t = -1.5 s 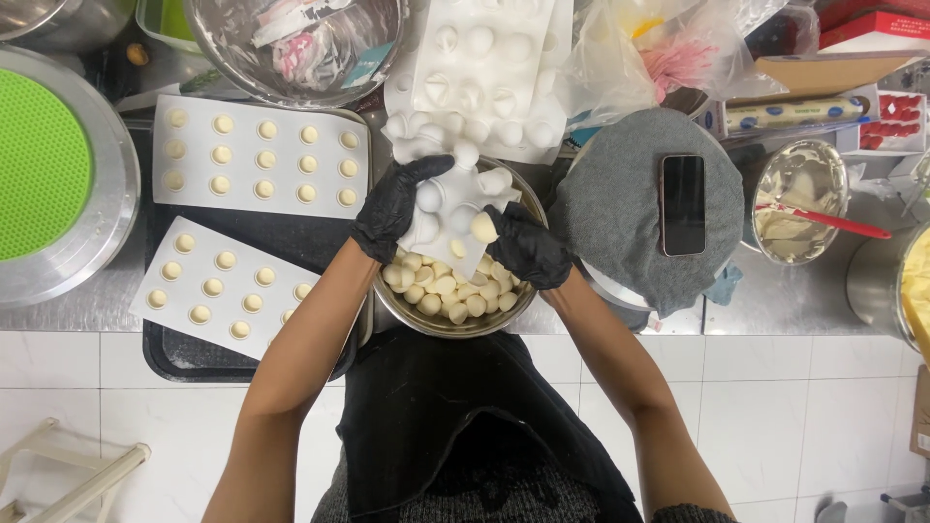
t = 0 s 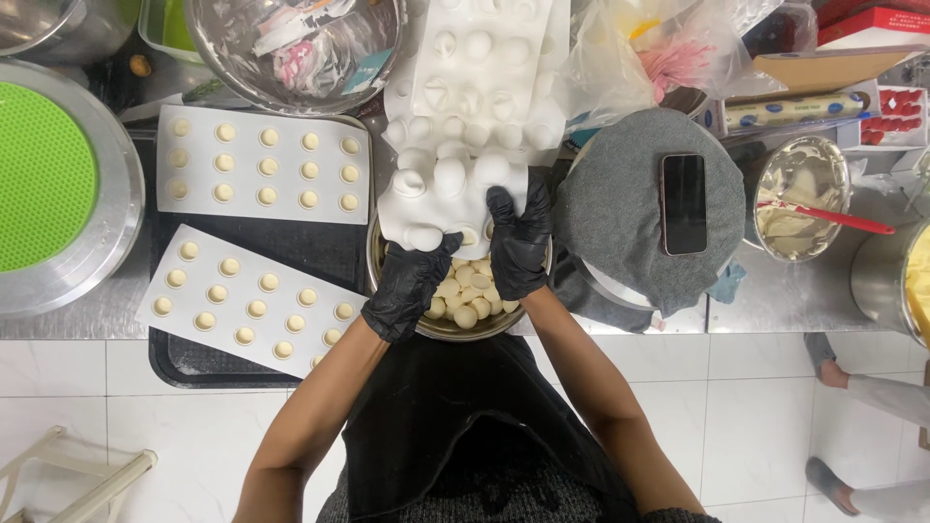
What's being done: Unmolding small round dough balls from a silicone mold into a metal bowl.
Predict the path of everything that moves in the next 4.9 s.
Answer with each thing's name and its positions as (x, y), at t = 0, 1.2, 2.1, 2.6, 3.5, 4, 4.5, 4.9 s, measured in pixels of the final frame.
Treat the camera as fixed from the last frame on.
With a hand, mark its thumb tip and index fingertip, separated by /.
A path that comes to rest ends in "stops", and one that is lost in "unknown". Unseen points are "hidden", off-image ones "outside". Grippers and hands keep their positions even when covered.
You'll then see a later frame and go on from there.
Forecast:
white silicone mold: (453, 200) (444, 214) (444, 200) (453, 193) (457, 192) (459, 188) stops
left hand: (456, 238)/(449, 237) (465, 254)/(460, 225) (411, 192)/(425, 181) (406, 171)/(430, 162) (428, 174)/(432, 173) (434, 173)/(440, 174) (438, 177)/(447, 194) (430, 166)/(460, 173)
right hand: (493, 191)/(504, 171) (469, 190)/(480, 174) (466, 236)/(455, 216) (473, 217)/(459, 203) (474, 231)/(471, 237) (482, 222)/(472, 214) (477, 223)/(467, 216) (472, 227)/(465, 226)

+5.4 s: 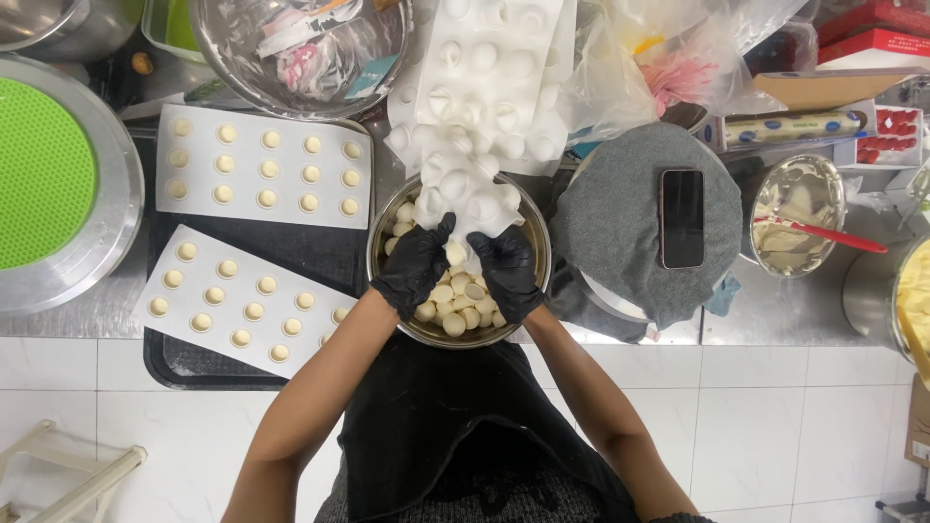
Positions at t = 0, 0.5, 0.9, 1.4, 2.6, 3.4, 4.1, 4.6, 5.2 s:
white silicone mold: (462, 189) (467, 192) (461, 195) (463, 193) (469, 305) (513, 33) outside (531, 71) (531, 71)
white silicone mold: (254, 309) (254, 309) (254, 309) (254, 309) (254, 309) (254, 309) (234, 315) (236, 278) (412, 298)
left hand: (455, 236)/(461, 223) (446, 221)/(451, 203) (433, 218)/(442, 208) (437, 224)/(453, 218) (413, 217)/(446, 212) (362, 111)/(367, 87) (227, 326)/(185, 332) (201, 311)/(211, 295) (445, 254)/(439, 232)
right hand: (470, 239)/(471, 218) (473, 229)/(470, 233) (489, 223)/(480, 218) (505, 205)/(497, 187) (527, 269)/(522, 235) (485, 116)/(508, 50) (493, 59)/outside (403, 213)/(381, 193) (455, 240)/(447, 229)

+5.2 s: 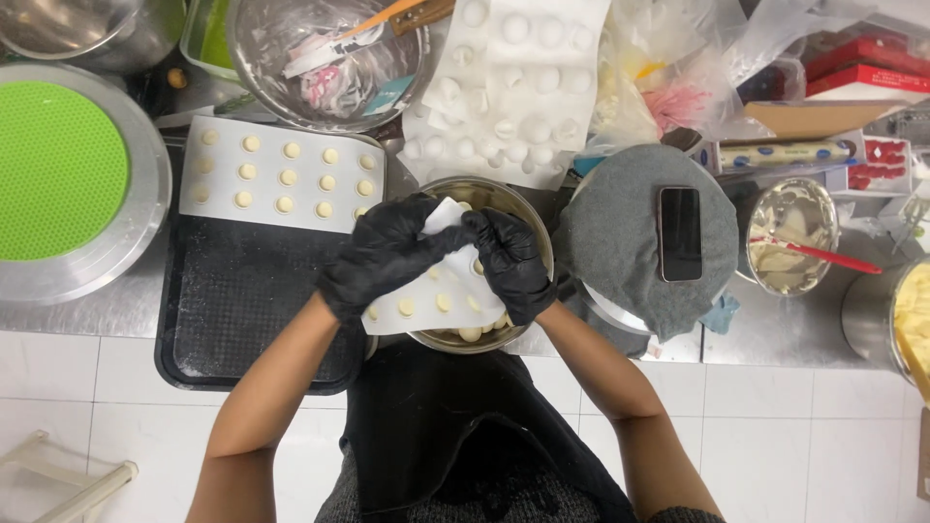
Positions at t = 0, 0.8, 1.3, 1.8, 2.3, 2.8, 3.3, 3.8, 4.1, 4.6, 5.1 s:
left hand: (469, 237)/(462, 220) (468, 217)/(466, 217) (479, 227)/(474, 225) (502, 222)/(501, 206) (466, 218)/(477, 195) (470, 195)/(479, 192) (471, 241)/(456, 186) (475, 278)/(459, 254) (469, 238)/(478, 227) (461, 225)/(474, 231) (456, 221)/(460, 227)
right hand: (474, 232)/(467, 224) (478, 201)/(476, 188) (475, 194)/(467, 199) (492, 198)/(490, 202) (486, 204)/(487, 193) (516, 240)/(511, 215) (479, 215)/(479, 208) (463, 206)/(474, 227) (468, 208)/(472, 217) (480, 206)/(482, 219) (480, 217)/(485, 183)

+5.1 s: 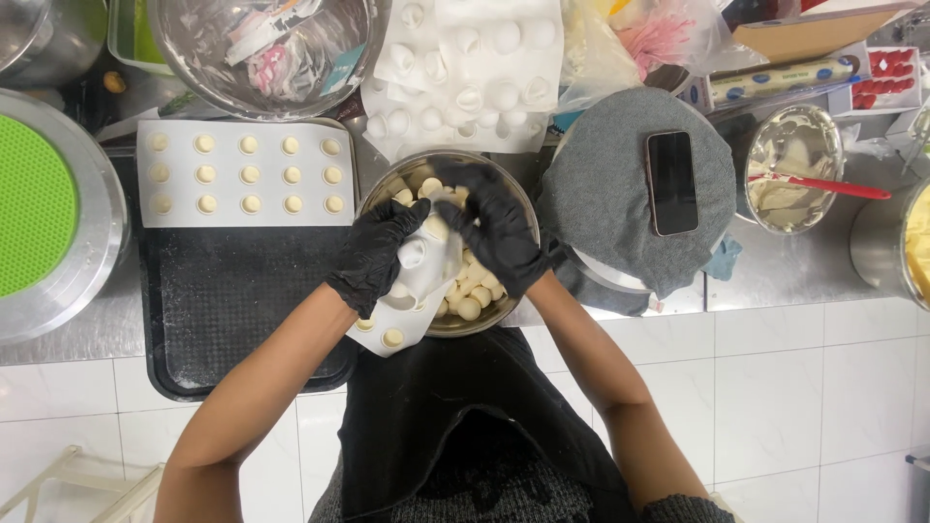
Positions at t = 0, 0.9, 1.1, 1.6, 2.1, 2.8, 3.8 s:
white silicone mold: (411, 278) (393, 280) (379, 284) (404, 238) (431, 224) (461, 218) (459, 246)
left hand: (421, 207)/(427, 213) (402, 226)/(399, 195) (383, 217)/(345, 188) (415, 202)/(414, 181) (440, 230)/(444, 201) (458, 246)/(449, 176) (443, 230)/(456, 218)
right hand: (440, 205)/(439, 167) (441, 225)/(434, 221) (389, 222)/(389, 199) (399, 148)/(390, 125) (417, 172)/(415, 159) (457, 175)/(442, 147) (477, 196)/(470, 186)

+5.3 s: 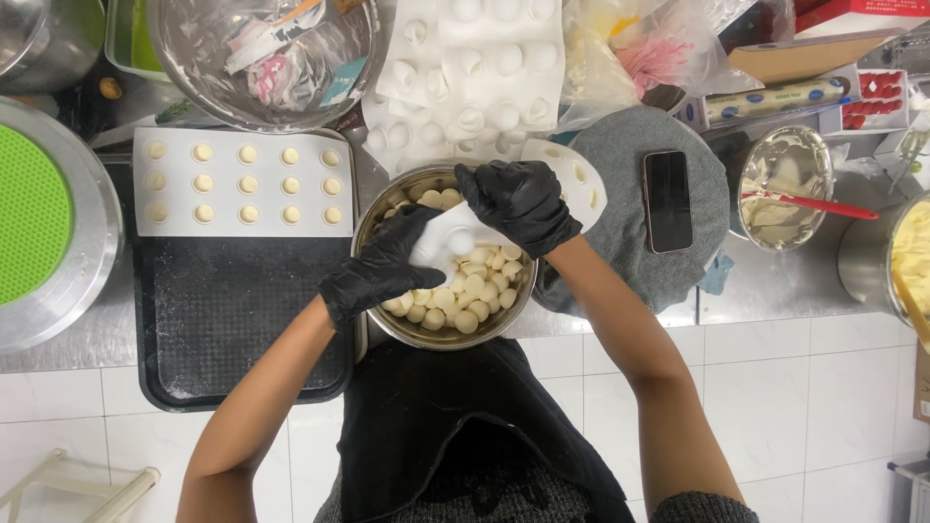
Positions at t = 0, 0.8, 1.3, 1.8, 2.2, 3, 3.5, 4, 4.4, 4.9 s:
white silicone mold: (494, 215) (465, 233) (461, 233) (439, 234) (444, 228) (446, 216) (451, 215) (444, 187) (413, 183) (442, 208)
left hand: (443, 282)/(439, 209) (449, 248)/(448, 218) (460, 258)/(464, 232) (452, 270)/(456, 231) (453, 269)/(447, 210) (461, 272)/(449, 205) (417, 250)/(427, 226) (428, 237)/(431, 202) (397, 209)/(385, 177) (436, 237)/(414, 180)
right hand: (465, 179)/(476, 185) (498, 158)/(493, 183) (488, 150)/(486, 162) (476, 153)/(474, 139) (467, 154)/(464, 151) (454, 144)/(455, 156) (490, 137)/(489, 165) (439, 240)/(436, 189) (486, 235)/(477, 214) (486, 166)/(483, 143)

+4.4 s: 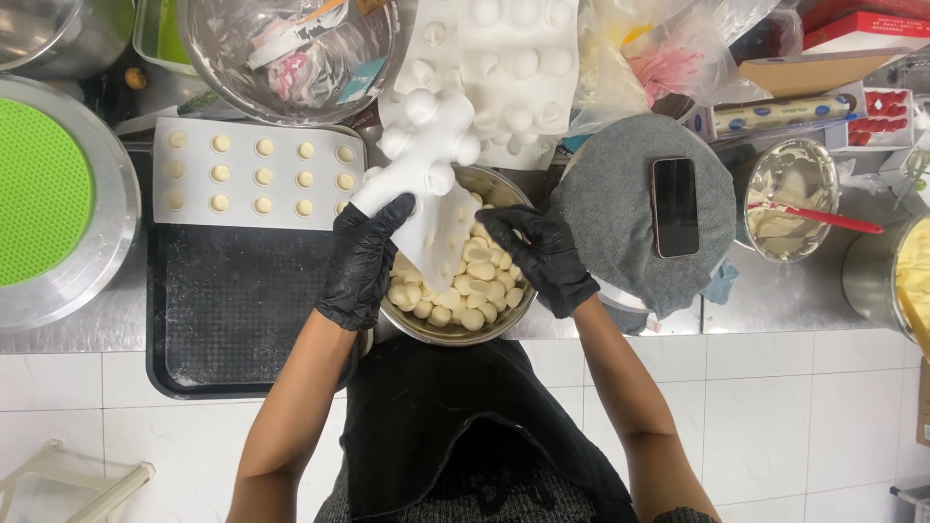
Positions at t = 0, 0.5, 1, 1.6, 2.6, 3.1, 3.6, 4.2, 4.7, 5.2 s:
white silicone mold: (424, 177) (452, 202) (477, 193) (496, 184) (495, 221) (504, 182) (513, 187) (514, 197) (522, 184) (526, 197)
left hand: (407, 202)/(396, 170) (446, 231)/(426, 174) (452, 256)/(445, 200) (440, 263)/(439, 191) (486, 295)/(494, 255) (474, 262)/(470, 201) (464, 232)/(471, 213) (474, 297)/(485, 236) (460, 284)/(468, 235) (469, 272)/(475, 253)
right hand: (494, 231)/(487, 210) (498, 162)/(495, 139) (534, 127)/(537, 125) (556, 121)/(549, 115) (541, 126)/(523, 118) (586, 105)/(557, 100) (609, 97)/(567, 88) (592, 95)/(567, 89) (633, 93)/(605, 79) (644, 99)/(614, 86)

